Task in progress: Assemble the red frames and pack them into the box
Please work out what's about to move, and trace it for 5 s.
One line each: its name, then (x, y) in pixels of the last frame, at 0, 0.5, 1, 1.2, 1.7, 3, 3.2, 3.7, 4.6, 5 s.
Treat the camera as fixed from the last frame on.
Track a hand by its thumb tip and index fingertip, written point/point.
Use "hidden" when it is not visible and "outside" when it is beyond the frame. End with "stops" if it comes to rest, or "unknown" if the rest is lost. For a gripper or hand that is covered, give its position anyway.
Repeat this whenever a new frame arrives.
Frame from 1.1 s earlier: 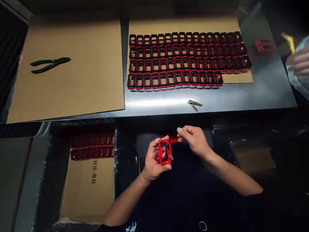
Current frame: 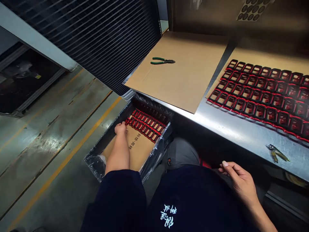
red and black frame: (128, 126) (132, 119) stops
red and black frame: hidden (174, 136) (238, 171) (234, 173) (233, 173) (234, 180) (234, 180) (234, 175) (230, 175) (234, 177)
right hand: (221, 161)/(219, 166) (213, 167)/(212, 166) (235, 184)/(235, 178) (228, 185)/(230, 180) (227, 185)/(228, 182) (249, 191)/(234, 182) (256, 182)/(236, 185) (237, 187)/(229, 186) (229, 187)/(227, 189) (242, 188)/(236, 180)

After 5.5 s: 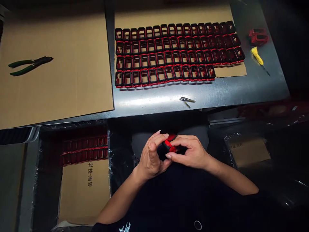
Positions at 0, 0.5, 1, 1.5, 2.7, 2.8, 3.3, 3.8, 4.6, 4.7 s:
red and black frame: (168, 148) (171, 150) (171, 152) (165, 149) (166, 150) (167, 150) (165, 147) (125, 146) (119, 161) (120, 164)
left hand: (177, 159)/(153, 147) (173, 157)/(156, 161) (178, 167)/(150, 133) (172, 165)/(163, 136) (174, 161)/(161, 137) (174, 161)/(161, 136) (171, 161)/(158, 134) (121, 154)/(116, 137) (116, 164)/(116, 164) (102, 163)/(102, 163)
right hand: (166, 155)/(167, 149) (174, 155)/(169, 151) (174, 150)/(170, 150) (174, 140)/(173, 144) (181, 132)/(179, 142) (183, 130)/(181, 139) (177, 136)/(178, 144) (172, 139)/(176, 144) (162, 141)/(167, 142) (161, 141)/(167, 142)

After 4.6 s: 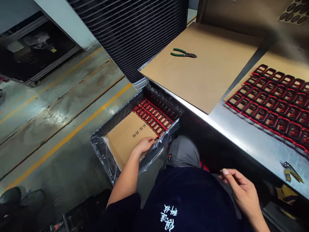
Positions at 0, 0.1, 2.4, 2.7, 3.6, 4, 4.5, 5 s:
red and black frame: hidden hidden outside (307, 189) (262, 197) (263, 197) (266, 199) (262, 200)
red and black frame: hidden hidden outside (287, 180) (248, 182) (248, 183) (245, 186) (243, 190)
left hand: (154, 140)/(153, 139) (148, 130)/(147, 129) (216, 133)/(212, 122) (288, 188)/(271, 178) (245, 182)/(237, 181) (246, 183)/(234, 180) (241, 173)/(235, 181) (241, 195)/(237, 185)
right hand: (222, 171)/(220, 174) (220, 169)/(219, 174) outside (250, 191)/(246, 181) (224, 195)/(245, 170) (226, 194)/(244, 170) (226, 197)/(245, 171) (223, 199)/(243, 174)

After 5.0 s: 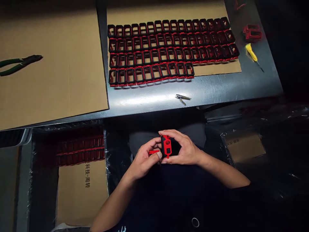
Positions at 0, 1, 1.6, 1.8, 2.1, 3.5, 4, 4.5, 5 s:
red and black frame: (154, 153) (156, 152) (157, 152) (156, 151) (158, 152) (156, 152) (155, 150) (159, 150) (160, 153)
left hand: (163, 152)/(168, 141) (170, 154)/(168, 143) (169, 153)/(168, 143) (168, 152)/(168, 139) (167, 153)/(168, 138) (170, 154)/(160, 130) (169, 151)/(159, 132) (166, 148)/(164, 132) (172, 152)/(168, 136)
right hand: (162, 164)/(159, 134) (163, 163)/(160, 134) (162, 162)/(160, 134) (173, 159)/(167, 133) (177, 142)/(170, 145) (170, 152)/(169, 152) (172, 152)/(168, 141) (166, 148)/(165, 138) (170, 145)/(168, 141)

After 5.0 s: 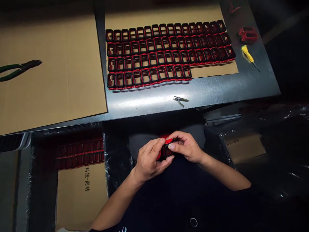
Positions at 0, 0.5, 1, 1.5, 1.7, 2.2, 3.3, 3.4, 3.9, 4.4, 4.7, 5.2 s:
red and black frame: (168, 146) (168, 148) (165, 148) (169, 144) (167, 146) (161, 153) (160, 148) (159, 147) (78, 173) (108, 169) (103, 169) (103, 169)
red and black frame: (159, 155) (160, 156) (156, 150) (158, 149) (159, 152) (153, 158) (153, 155) (152, 154) hidden hidden hidden (159, 138)
left hand: (171, 154)/(167, 138) (173, 157)/(167, 138) (179, 164)/(163, 134) (175, 156)/(164, 135) (170, 155)/(165, 137) (171, 166)/(155, 142) (167, 165)/(155, 136) (166, 165)/(154, 136) (86, 164)/(87, 163) (109, 171)/(109, 172) (97, 168)/(97, 169) (156, 129)/(161, 127)
right hand: (168, 148)/(167, 143) (170, 154)/(165, 142) (170, 146)/(162, 143) (166, 150)/(168, 144) (163, 160)/(167, 151) (165, 154)/(160, 150) (164, 154)/(164, 150) (162, 156)/(163, 149) (162, 142)/(164, 141) (155, 144)/(158, 142) (159, 142)/(162, 140) (156, 152)/(161, 144)

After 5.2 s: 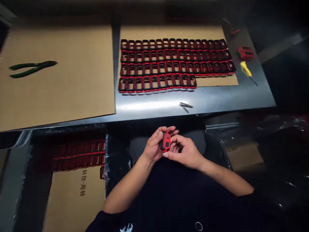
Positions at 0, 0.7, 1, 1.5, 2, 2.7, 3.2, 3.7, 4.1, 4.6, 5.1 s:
red and black frame: (166, 141) (171, 151) (172, 151) (172, 152) (169, 150) (168, 148) (169, 145) (168, 146) (169, 147) (169, 146) (173, 149)
left hand: (165, 132)/(167, 130) (171, 164)/(169, 139) (171, 164)/(169, 139) (171, 165)/(169, 141) (169, 158)/(168, 139) (168, 158)/(164, 132) (172, 155)/(166, 137) (174, 155)/(164, 133) (173, 155)/(163, 131) (176, 155)/(150, 145) (172, 151)/(159, 160)
right hand: (163, 155)/(167, 147) (172, 168)/(172, 156) (172, 168)/(172, 156) (172, 168)/(173, 159) (169, 164)/(168, 156) (174, 146)/(173, 153) (173, 157)/(172, 154) (171, 157)/(170, 156) (177, 147)/(173, 141) (168, 154)/(167, 145) (174, 157)/(170, 148)

